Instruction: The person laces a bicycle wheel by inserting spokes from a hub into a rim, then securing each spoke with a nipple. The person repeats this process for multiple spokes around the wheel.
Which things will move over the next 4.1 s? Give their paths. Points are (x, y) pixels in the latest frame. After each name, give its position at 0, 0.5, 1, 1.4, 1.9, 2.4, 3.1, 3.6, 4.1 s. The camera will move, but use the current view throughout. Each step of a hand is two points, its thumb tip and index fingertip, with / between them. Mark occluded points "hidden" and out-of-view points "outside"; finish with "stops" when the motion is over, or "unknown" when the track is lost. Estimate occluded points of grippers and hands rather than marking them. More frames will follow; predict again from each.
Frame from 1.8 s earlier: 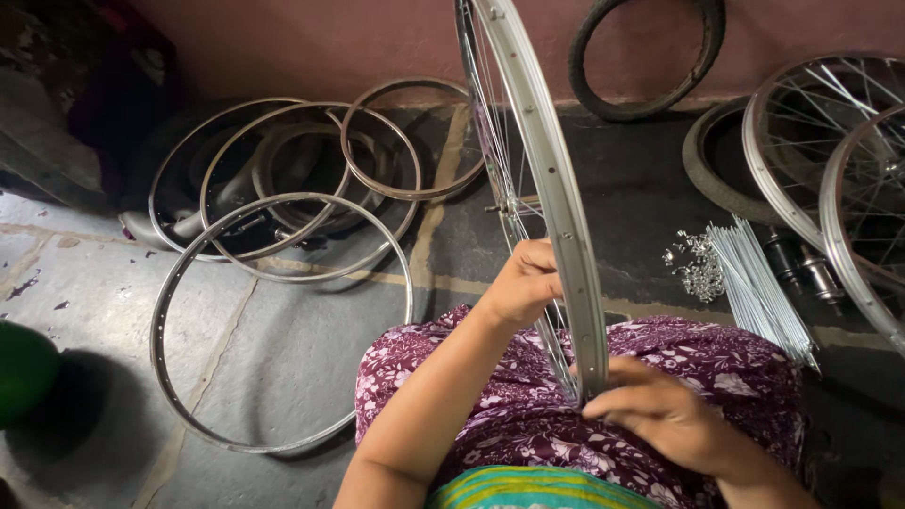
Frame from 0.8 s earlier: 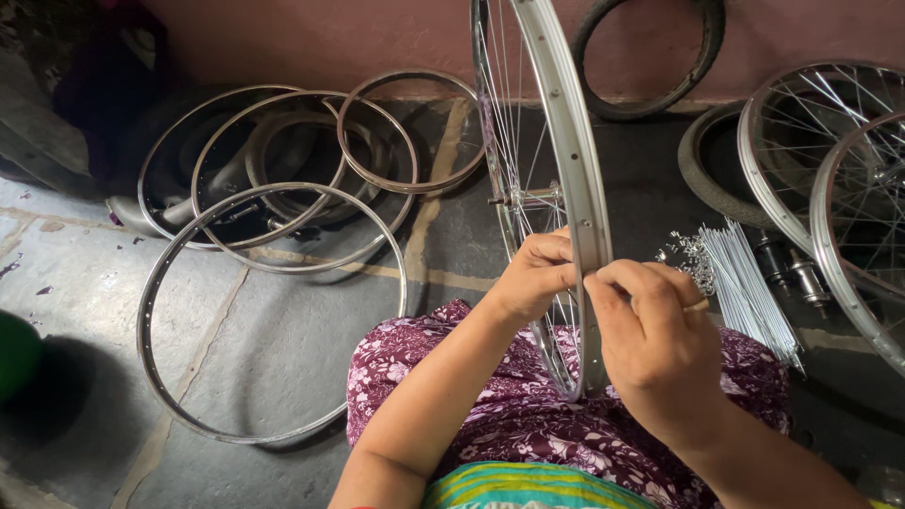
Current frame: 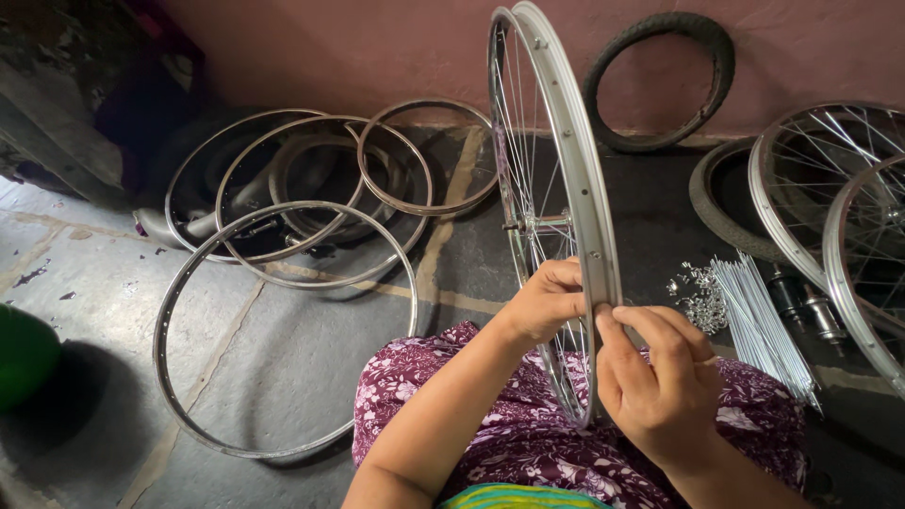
left hand: (597, 303)/(607, 303) (595, 305)/(606, 306) (594, 299)/(604, 311) (590, 299)/(601, 311) (586, 298)/(599, 310) (586, 303)/(599, 308) (565, 257)/(569, 253) (572, 253)/(589, 245) (590, 299)/(586, 238)
right hand: (611, 328)/(602, 312) (603, 394)/(643, 362) (584, 405)/(618, 377) (583, 402)/(612, 377) (581, 401)/(603, 379) (580, 402)/(595, 383) (576, 404)/(586, 388) (603, 349)/(619, 324) (592, 265)/(581, 248)

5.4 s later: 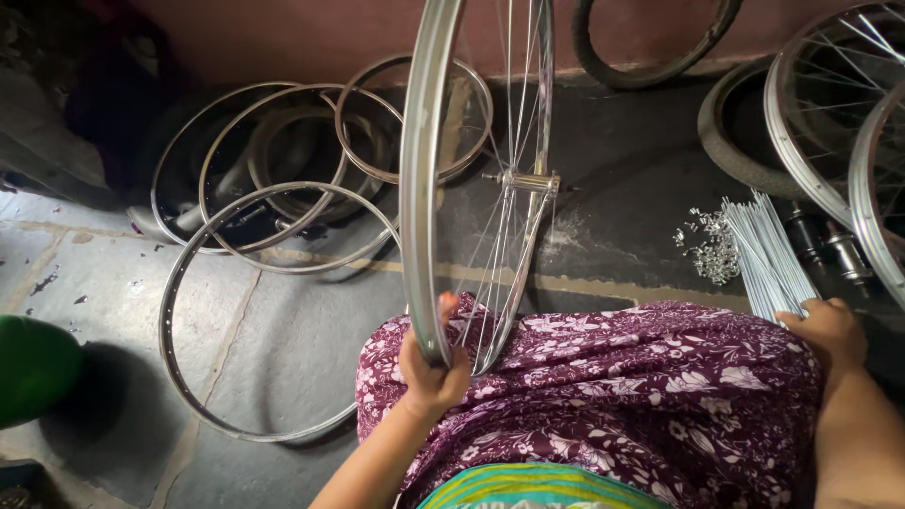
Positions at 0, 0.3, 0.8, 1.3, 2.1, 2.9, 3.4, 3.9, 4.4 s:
silver bicycle wheel with hub and spokes: (502, 181) (494, 178) (480, 168) (472, 163) (475, 162) (474, 161) (494, 163) (506, 170) (499, 177)
thin steel spoke: hidden hidden (799, 213) (633, 157) (609, 187) (607, 186) (559, 177) (547, 181) (458, 178)
left hand: (451, 347)/(439, 308) (437, 329)/(409, 294) (380, 278)/(364, 221) (346, 273)/(322, 204) (345, 284)/(317, 211) (349, 287)/(322, 215) (378, 290)/(354, 221) (382, 228)/(400, 201) (406, 155)/(413, 155)
right hand: (753, 301)/(787, 289) (763, 295)/(784, 301) (830, 259)/(831, 262) (759, 174)/(711, 174) (712, 189)/(674, 192) (702, 187)/(667, 190) (610, 168)/(594, 169) (560, 189)/(549, 169) (561, 193)/(552, 175)

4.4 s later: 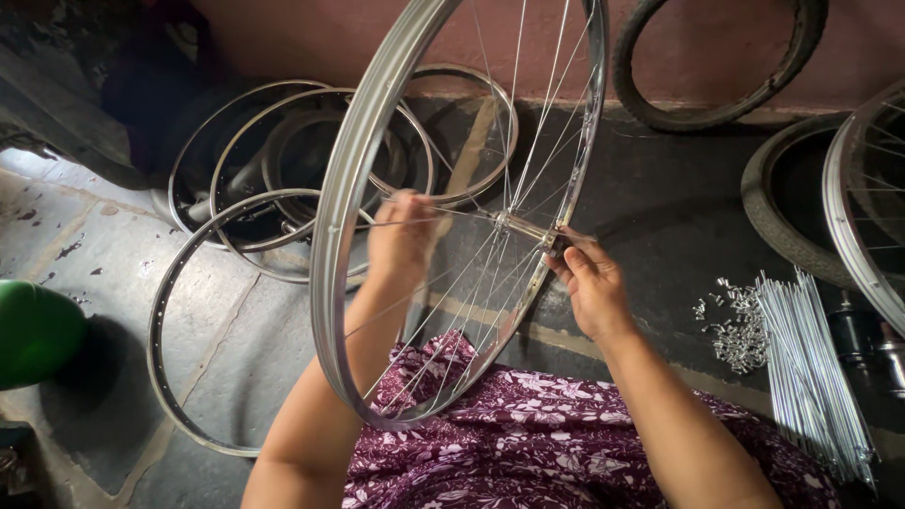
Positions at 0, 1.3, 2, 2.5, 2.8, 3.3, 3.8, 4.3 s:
silver bicycle wheel with hub and spokes: (503, 219) (489, 223) (487, 221) (485, 225) (480, 222) (480, 219) (501, 238) (509, 256)
thin steel spoke: (460, 213) (446, 190) (420, 280) (429, 269) (426, 257) (428, 260) hidden hidden
left hand: (407, 184)/(414, 183) (413, 143)/(421, 127) (331, 329)/(358, 278) (378, 324)/(376, 275) (385, 316)/(380, 269) (394, 328)/(389, 275) (522, 363)/(508, 306) (549, 387)/(562, 373)
right hand: (569, 245)/(562, 224) (551, 256)/(547, 237) (557, 257)/(554, 233) (725, 307)/(745, 282) (720, 315)/(737, 306) (747, 277)/(744, 281) (544, 445)/(526, 439) (537, 505)/(524, 498)

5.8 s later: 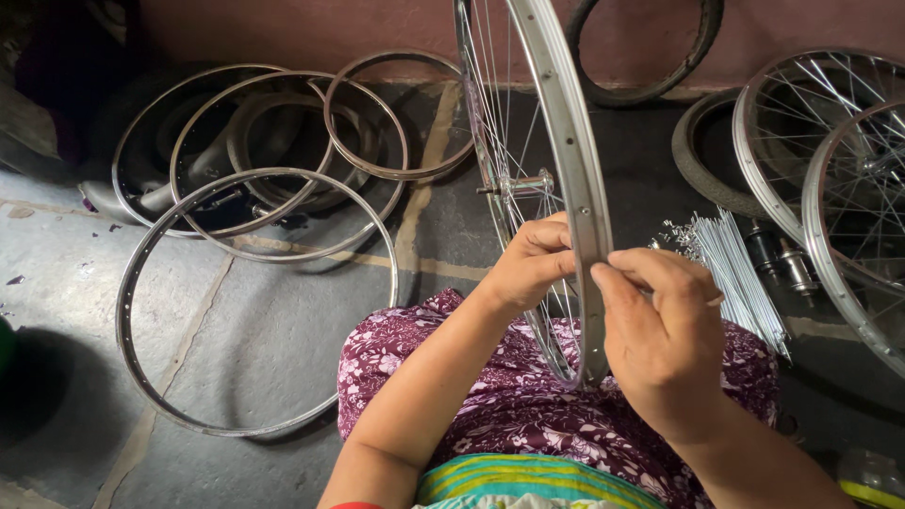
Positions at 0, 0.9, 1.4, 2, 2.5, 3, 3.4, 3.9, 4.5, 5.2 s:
left hand: (583, 259)/(593, 256) (580, 268)/(593, 258) (575, 267)/(591, 258) (579, 263)/(594, 259) (583, 263)/(595, 261) (583, 271)/(591, 266) (584, 260)/(602, 266) (575, 263)/(591, 268) (576, 268)/(590, 269) (568, 275)/(583, 281)
right hand: (608, 273)/(596, 262) (597, 285)/(591, 275) (595, 314)/(617, 286) (596, 217)/(597, 176) (510, 80)/outside (548, 119)/(594, 16) (623, 288)/(630, 267) (590, 344)/(616, 309) (566, 372)/(611, 335) (563, 380)/(571, 338)

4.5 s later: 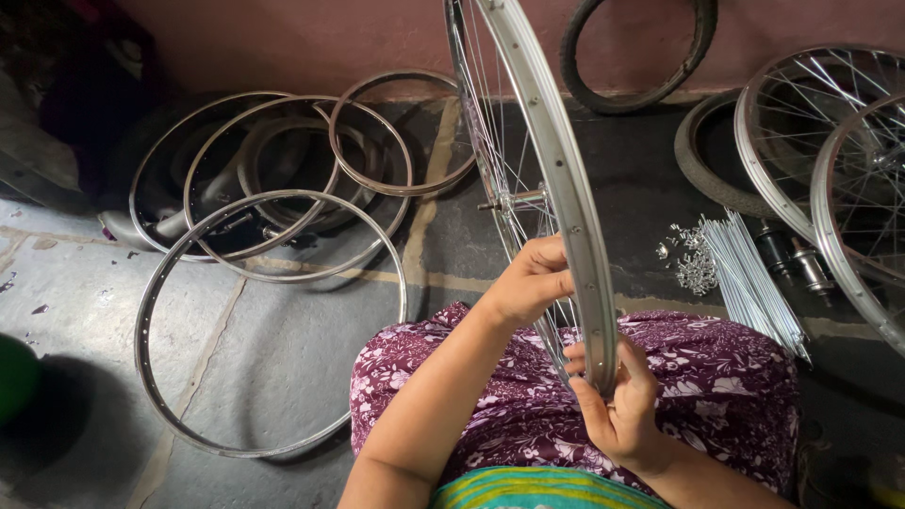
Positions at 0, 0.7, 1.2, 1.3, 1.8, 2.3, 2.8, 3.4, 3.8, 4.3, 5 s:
silver bicycle wheel with hub and spokes: (530, 199) (531, 198) (519, 196) (506, 196) (468, 182) (496, 174) (481, 168) (469, 169) (461, 169) (452, 171) (467, 168)
thin steel spoke: hidden hidden hidden hidden hidden hidden hidden (739, 172) (635, 183) (592, 203) (585, 202)
left hand: (581, 277)/(595, 277) (573, 285)/(589, 290) (526, 275)/(532, 224) (529, 299)/(495, 232) (472, 293)/(414, 237) (452, 302)/(415, 258) (423, 315)/(387, 259) (403, 299)/(360, 240) (367, 294)/(329, 225) (332, 294)/(291, 219) (355, 297)/(323, 222)
right hand: (577, 382)/(620, 344) (574, 391)/(580, 348) (548, 393)/(549, 353) (521, 401)/(517, 360) (484, 383)/(478, 363) (531, 304)/(527, 307) (744, 284)/(764, 282) (726, 197)/(723, 193) (642, 186)/(636, 186) (596, 199)/(573, 198) (585, 197)/(571, 195)

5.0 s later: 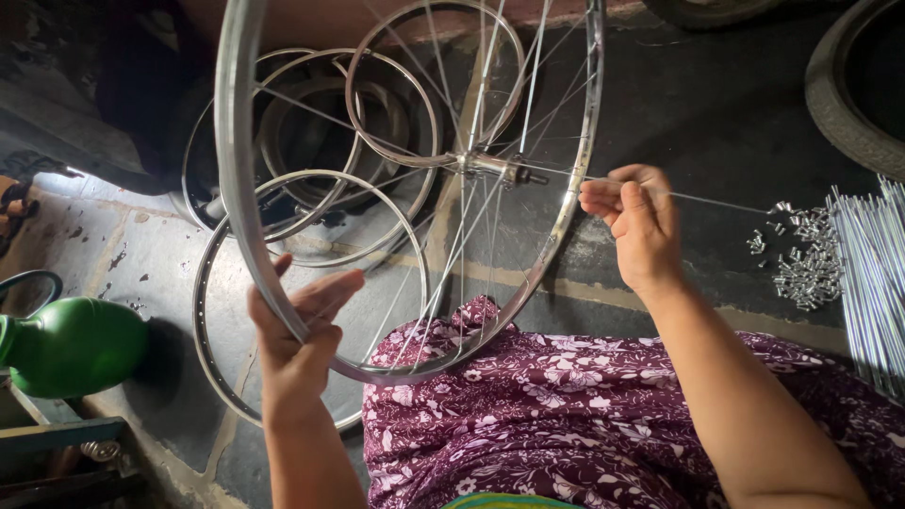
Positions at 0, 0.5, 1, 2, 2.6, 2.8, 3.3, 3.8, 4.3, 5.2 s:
silver bicycle wheel with hub and spokes: (464, 163) (503, 173) (496, 169) (509, 172) (537, 157) (533, 159) (529, 162) (525, 168) (527, 161) (518, 172)
thin steel spoke: (636, 188) (602, 171) (609, 162) (623, 158) (660, 145) (657, 146) (643, 154) (652, 155) (460, 180) (439, 181)
left hand: (334, 330)/(284, 256) (427, 376)/(373, 318) (411, 377)/(353, 291) (447, 415)/(396, 323) (483, 394)/(442, 308) (442, 257)/(449, 222) (500, 158)/(502, 159) (513, 158)/(518, 152) (376, 190)/(387, 175) (349, 191)/(355, 193)
right hand: (635, 182)/(617, 178) (597, 177)/(593, 171) (617, 165)/(609, 164) (599, 174)/(595, 162) (636, 157)/(636, 146) (636, 157)/(634, 142) (628, 161)/(634, 133) (624, 165)/(622, 146) (625, 161)/(660, 123) (615, 171)/(639, 140)

